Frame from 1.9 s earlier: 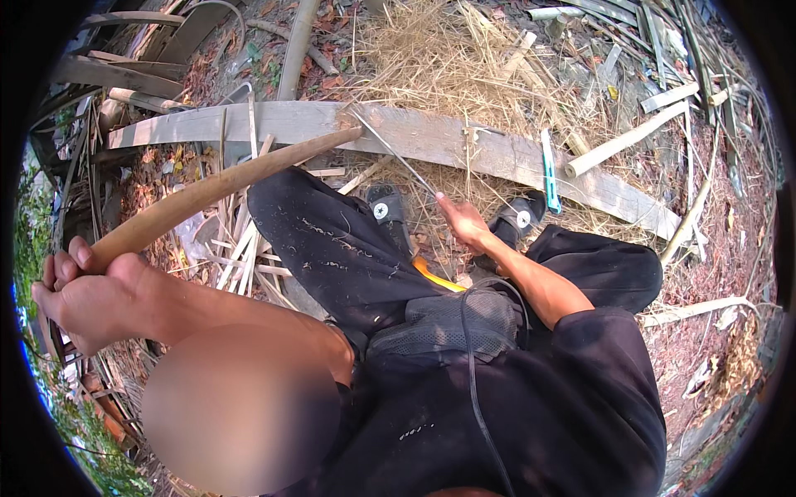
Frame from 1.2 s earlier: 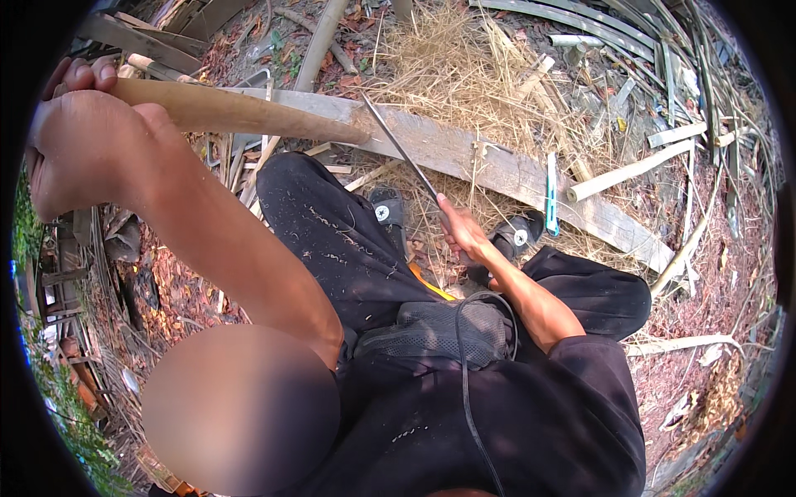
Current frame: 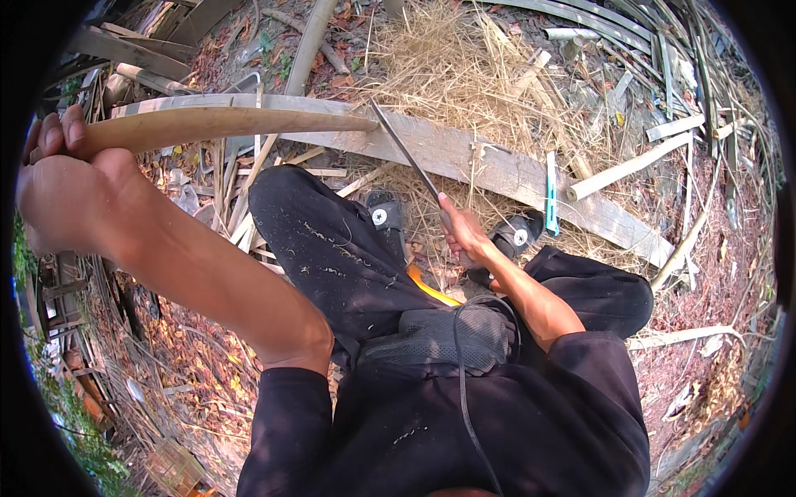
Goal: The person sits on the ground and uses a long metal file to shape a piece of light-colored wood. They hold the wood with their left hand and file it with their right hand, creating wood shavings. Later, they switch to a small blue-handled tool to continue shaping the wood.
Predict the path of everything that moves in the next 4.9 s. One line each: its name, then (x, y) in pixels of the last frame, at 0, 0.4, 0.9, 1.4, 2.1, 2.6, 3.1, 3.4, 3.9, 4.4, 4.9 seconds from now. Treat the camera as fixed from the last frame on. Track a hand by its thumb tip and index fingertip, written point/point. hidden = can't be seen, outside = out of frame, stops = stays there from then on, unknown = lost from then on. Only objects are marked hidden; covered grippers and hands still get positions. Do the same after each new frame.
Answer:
light-colored bamboo strip: (230, 122) (234, 137) (221, 157) (218, 153) (215, 160) (220, 173) (225, 176) (226, 190) (238, 189) (245, 193) (246, 195)
long metal machete: (410, 157) (404, 158) (398, 162) (412, 100) (409, 96) (400, 115) (393, 122) (408, 167) (420, 152) (407, 114) (408, 115)
right hand: (445, 196)/(454, 230) (440, 197)/(449, 230) (430, 209)/(445, 240) (439, 185)/(436, 223) (446, 180)/(444, 217) (439, 188)/(444, 225) (434, 191)/(440, 228) (442, 211)/(456, 237) (445, 201)/(450, 228) (451, 192)/(448, 219) (446, 195)/(443, 227)

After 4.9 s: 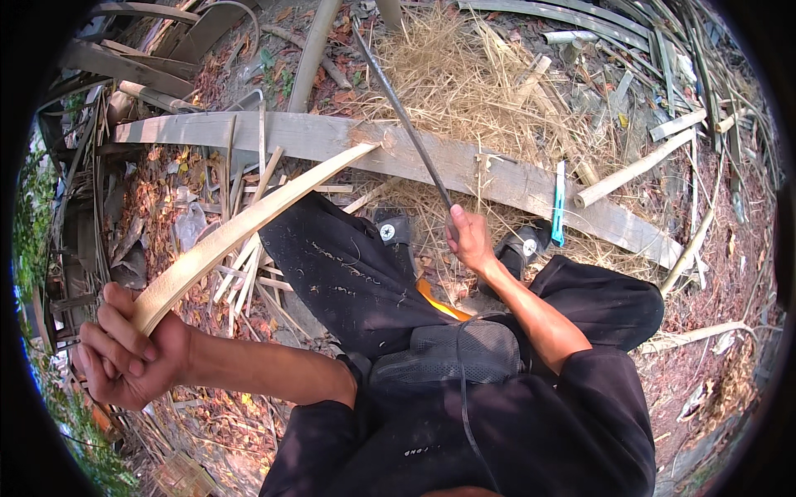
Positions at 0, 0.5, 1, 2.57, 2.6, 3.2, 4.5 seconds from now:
light-colored bamboo strip: (249, 221) (240, 215) (212, 192) (213, 186) (214, 187) (200, 177) (190, 193)
long metal machete: (410, 130) (413, 168) (424, 170) (428, 173) (428, 174) (426, 171) (410, 168)
left hand: (90, 354)/(120, 378) (74, 357)/(102, 372) (52, 269)/(48, 246) unknown
right hand: (452, 210)/(451, 242) (450, 217)/(454, 245) (449, 219)/(460, 235) (446, 230)/(460, 235) (446, 229)/(460, 235) (445, 229)/(458, 234) (440, 235)/(448, 241)

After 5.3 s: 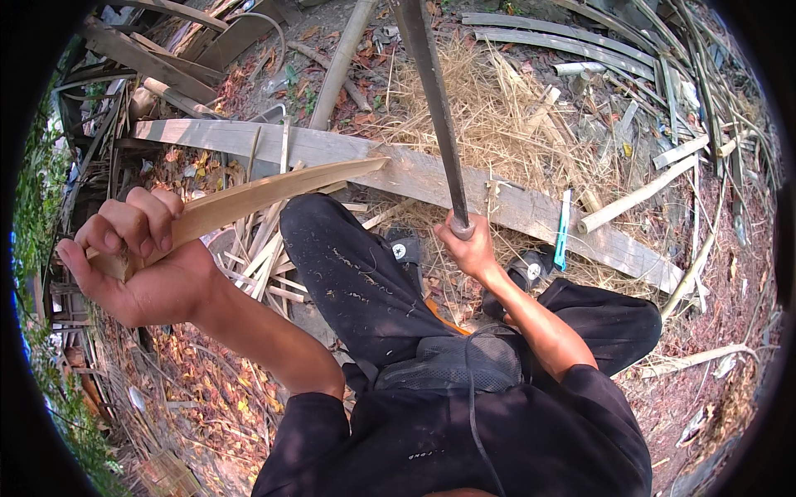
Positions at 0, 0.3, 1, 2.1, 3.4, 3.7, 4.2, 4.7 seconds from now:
light-colored bamboo strip: (255, 195) (260, 180) (250, 193) (241, 203) (244, 209) (234, 203) (240, 203) (251, 218)
long metal machete: (443, 124) (429, 201) (416, 170) (412, 203) (400, 178) (406, 205) (453, 127) (415, 137)
left hand: (69, 248)/(114, 253) (68, 219)/(128, 219) (66, 249)/(111, 257) (78, 268)/(100, 255) (84, 276)/(102, 264) (82, 251)/(94, 237) (83, 252)/(101, 241) (94, 295)/(109, 285)
right hand: (441, 233)/(447, 237) (452, 255)/(460, 256) (446, 245)/(455, 245) (441, 256)/(452, 257) (440, 250)/(450, 247) (441, 257)/(449, 258) (433, 231)/(438, 225) (426, 236)/(434, 235)

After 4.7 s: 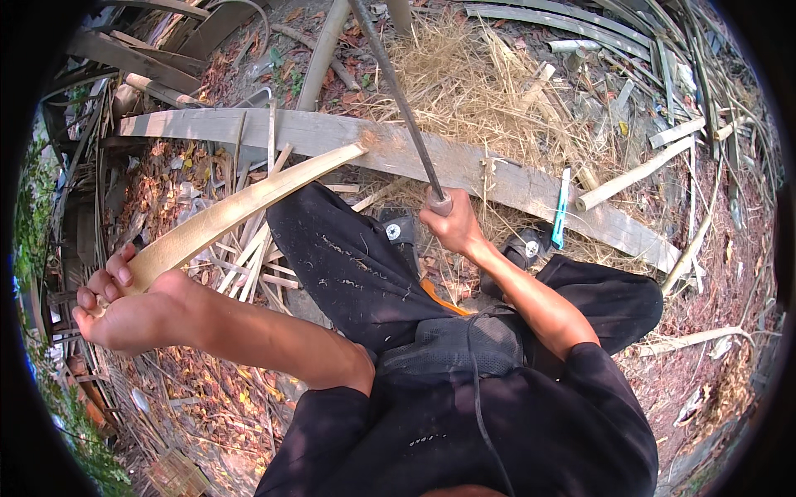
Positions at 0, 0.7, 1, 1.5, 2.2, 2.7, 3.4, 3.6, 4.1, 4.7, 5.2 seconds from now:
light-colored bamboo strip: (236, 209) (222, 219) (217, 213) (264, 167) (255, 179) (266, 193) (349, 192) (346, 187) (387, 96) outside (253, 99)
long metal machete: (407, 114) (405, 108) (401, 188) (417, 119) (430, 119) (451, 104) (535, 91) (555, 91) (630, 56) outside (447, 103)
left hand: (81, 309)/(95, 296) (78, 313)/(93, 296) (71, 299)/(87, 288) (108, 235)/(126, 235) (89, 292)/(97, 302) (102, 306)/(109, 316) (169, 249)/(169, 258) (171, 247)/(172, 254) (160, 151)/(150, 169) unknown
right hand: (422, 216)/(429, 214) (418, 220)/(425, 214) (444, 244)/(450, 244) (445, 196)/(457, 202) (449, 196)/(459, 205) (455, 189)/(461, 202) (530, 155)/(500, 192) (525, 154)/(510, 161) (587, 89)/(586, 93) outside (462, 178)/(471, 198)

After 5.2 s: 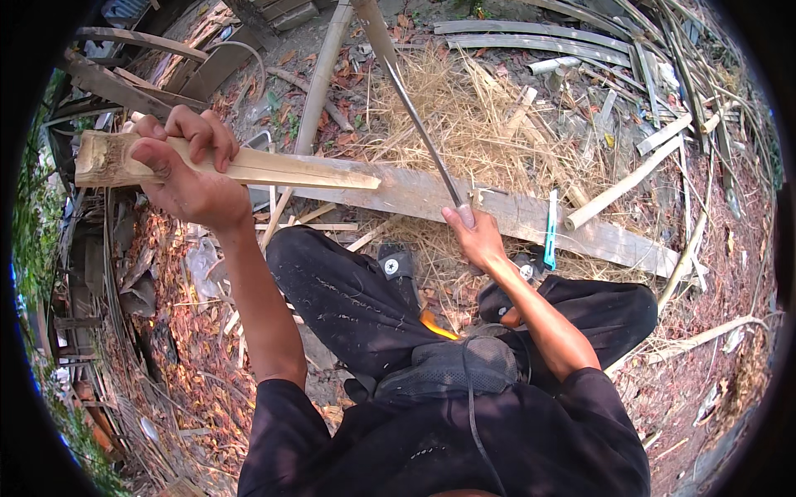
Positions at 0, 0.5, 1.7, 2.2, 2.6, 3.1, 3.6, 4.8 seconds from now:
light-colored bamboo strip: (249, 168) (248, 187) (255, 215) (260, 191) (254, 207) (256, 224) (251, 217) (247, 196)
long metal machete: (428, 143) (390, 153) (414, 217) (406, 146) (414, 221) (406, 130) (417, 224) (401, 216)
left hand: (128, 149)/(174, 127) (120, 184)/(161, 196) (192, 199)/(179, 211) (195, 160)/(180, 169) (193, 187)/(171, 196) (190, 214)/(171, 224) (178, 198)/(163, 207) (190, 174)/(167, 178)
right hand: (446, 213)/(458, 230) (422, 228)/(438, 234) (457, 268)/(468, 269) (436, 231)/(451, 238) (459, 275)/(462, 273) (435, 228)/(451, 235) (464, 278)/(462, 275) (447, 255)/(456, 260)

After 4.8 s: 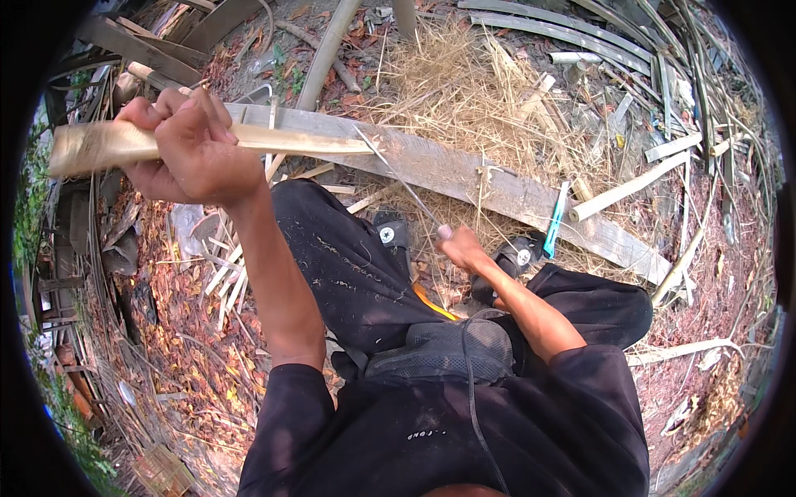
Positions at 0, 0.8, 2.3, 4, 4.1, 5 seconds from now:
light-colored bamboo strip: (252, 138) (229, 152) (246, 125) (229, 146) (228, 151) (250, 115)
left hand: (187, 108)/(158, 112) (170, 130)/(146, 145) (197, 110)/(168, 126) (130, 132)/(126, 141) (129, 133)/(124, 143) (119, 74)/(106, 108)
right hand: (449, 229)/(457, 235) (444, 237)/(451, 240) (443, 254)/(447, 255) (450, 249)/(458, 248) (448, 248)/(458, 250) (442, 244)/(449, 246)

